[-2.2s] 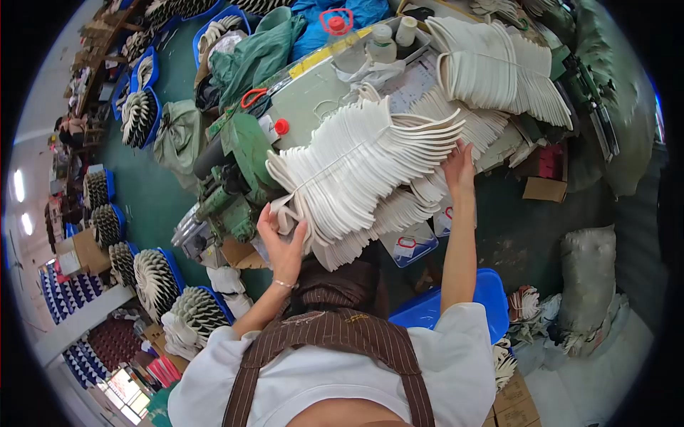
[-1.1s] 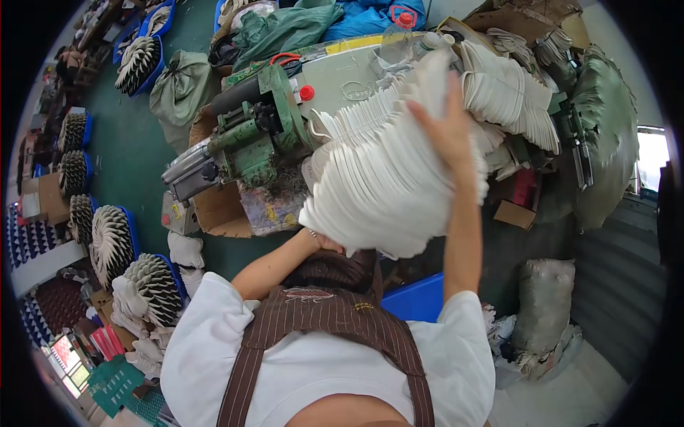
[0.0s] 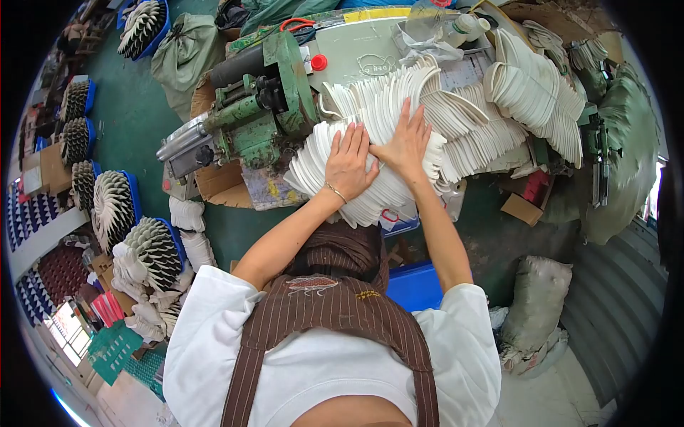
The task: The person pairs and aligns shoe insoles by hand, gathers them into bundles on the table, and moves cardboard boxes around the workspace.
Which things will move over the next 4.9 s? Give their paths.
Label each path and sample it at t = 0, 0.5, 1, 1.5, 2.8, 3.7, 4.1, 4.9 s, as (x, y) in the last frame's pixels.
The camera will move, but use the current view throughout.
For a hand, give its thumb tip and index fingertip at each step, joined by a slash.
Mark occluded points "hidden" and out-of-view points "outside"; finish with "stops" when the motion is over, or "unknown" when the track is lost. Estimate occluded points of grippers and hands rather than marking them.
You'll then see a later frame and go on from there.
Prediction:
large bundle of white insoles: (363, 162) (344, 169) (347, 167) (277, 188) stops
stack of white insoles: hidden (446, 123) (436, 185) (250, 231) (131, 214) (127, 209) (129, 209) (134, 205)
small bunch of white insoles: hidden hidden hidden hidden (139, 210) (175, 201) (175, 199) (125, 160)
left hand: (375, 162)/(365, 131) (383, 158)/(383, 134) (388, 170)/(392, 144) (217, 288)/(209, 182) (140, 230)/(113, 224) (124, 216)/(113, 211) (128, 218)/(116, 207) (140, 217)/(124, 202)
right hand: (371, 142)/(412, 99) (486, 118)/(482, 96) (463, 192)/(452, 132) (270, 283)/(284, 205) (159, 233)/(166, 205) (195, 202)/(198, 189) (194, 199)/(196, 188) (142, 228)/(145, 205)

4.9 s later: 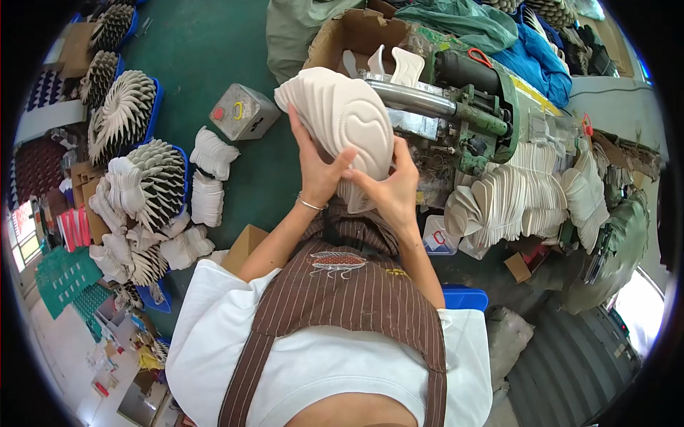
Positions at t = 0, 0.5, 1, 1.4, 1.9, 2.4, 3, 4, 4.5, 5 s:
stack of white insoles: (342, 126) (327, 123) (281, 124) (302, 129) (317, 130) (344, 121) (323, 134) (332, 134) stops
small bunch of white insoles: hidden (411, 138) (429, 137) (423, 142) (398, 161) (399, 73) hidden hidden hidden hidden
small bunch of white insoles: hidden hidden hidden hidden hidden hidden (415, 145) (409, 158) (408, 147) hidden
left hand: (353, 150)/(289, 106) (352, 152)/(283, 114) (279, 138)/(270, 112) (297, 148)/(300, 121) (317, 155)/(311, 124) (342, 152)/(327, 117) (349, 162)/(346, 137) unknown
right hand: (351, 168)/(377, 141) (398, 173)/(416, 152) (416, 161)/(424, 150) (416, 161)/(423, 149) (403, 160)/(400, 154) (363, 174)/(383, 146) (403, 182)/(415, 166) (410, 179)/(416, 165) (413, 150)/(403, 147) (409, 155)/(407, 152)

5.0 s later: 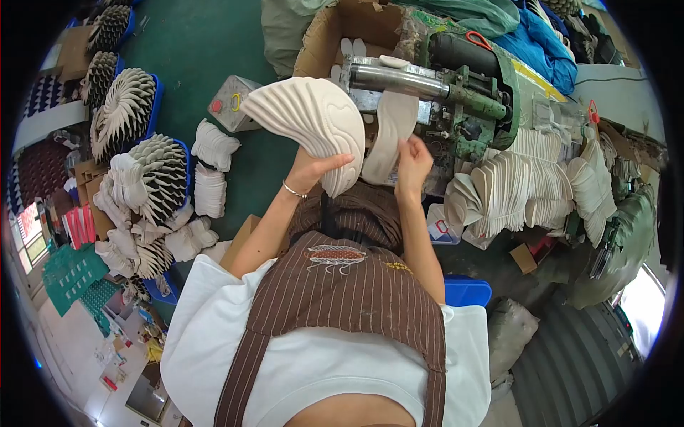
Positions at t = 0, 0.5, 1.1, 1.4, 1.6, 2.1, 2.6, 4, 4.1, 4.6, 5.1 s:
stack of white insoles: (315, 123) (325, 129) (322, 130) (329, 130) (323, 135) (332, 135) (335, 130) hidden hidden hidden hidden
left hand: (349, 161)/(346, 137) (349, 163)/(349, 138) (350, 167)/(348, 142) (347, 163)/(348, 145) (343, 164)/(345, 148) (340, 155)/(349, 148) (339, 149)/(348, 144) (400, 183)/(407, 156) (431, 213)/(450, 187) (472, 223)/(493, 211) (479, 212)/(490, 210)
right hand: (400, 140)/(398, 137) (383, 136)/(385, 135) (385, 157)/(385, 156) (372, 148)/(372, 143) (397, 146)/(396, 145) (389, 134)/(389, 134) (368, 152)/(369, 149) (503, 205)/(536, 207) (502, 207)/(541, 203) (499, 202)/(538, 186) (495, 196)/(534, 184)

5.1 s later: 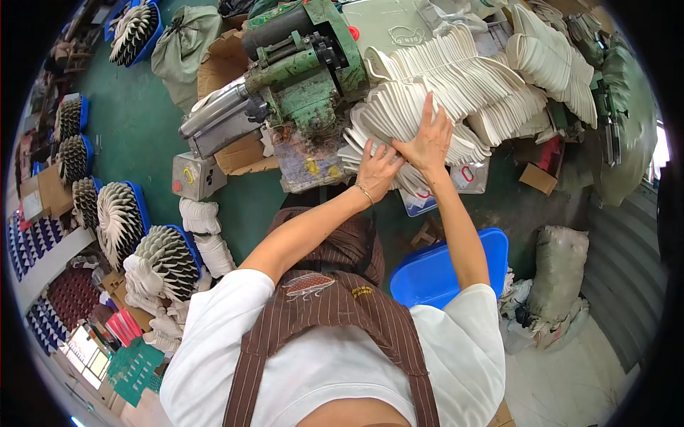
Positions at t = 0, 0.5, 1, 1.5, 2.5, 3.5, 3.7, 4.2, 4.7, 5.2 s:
stack of white insoles: hidden (524, 144) (529, 230) (231, 195) (157, 204) (171, 210) (176, 206) (197, 199) stops
left hand: (393, 167)/(405, 157) (430, 162)/(434, 161) (429, 130)/(455, 112) (231, 248)/(234, 165) (165, 213)/(156, 199) (160, 237)/(179, 203) (170, 236)/(184, 204) (186, 228)/(197, 198) (192, 223)/(198, 198) (195, 215)/(201, 193)
right hand: (397, 140)/(435, 95) (568, 152)/(551, 126) (559, 246)/(552, 216) (243, 209)/(260, 152) (245, 193)/(252, 176) (200, 170)/(203, 170) (188, 202)/(189, 187) (230, 184)/(228, 181) (237, 161)/(234, 170) (235, 153)/(233, 163)

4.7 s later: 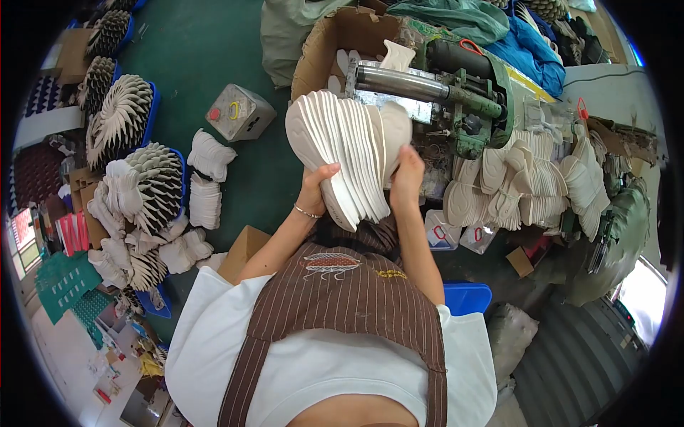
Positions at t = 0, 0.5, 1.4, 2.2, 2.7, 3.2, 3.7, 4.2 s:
stack of white insoles: (340, 152) (340, 148) (344, 141) (347, 136) (347, 138) (344, 140) (347, 135) (354, 133)
left hand: (335, 168)/(335, 144) (340, 162)/(342, 142) (356, 157)/(343, 132) (365, 156)/(354, 138) (361, 157)/(351, 140) (363, 160)/(353, 142) (365, 158)/(356, 146) (368, 160)/(359, 149)
right hand: (404, 140)/(391, 144) (411, 133)/(398, 139) (401, 133)/(387, 130) (400, 135)/(387, 132) (400, 143)/(388, 139) (411, 131)/(402, 127) (403, 129)/(393, 129) (397, 140)/(387, 134)

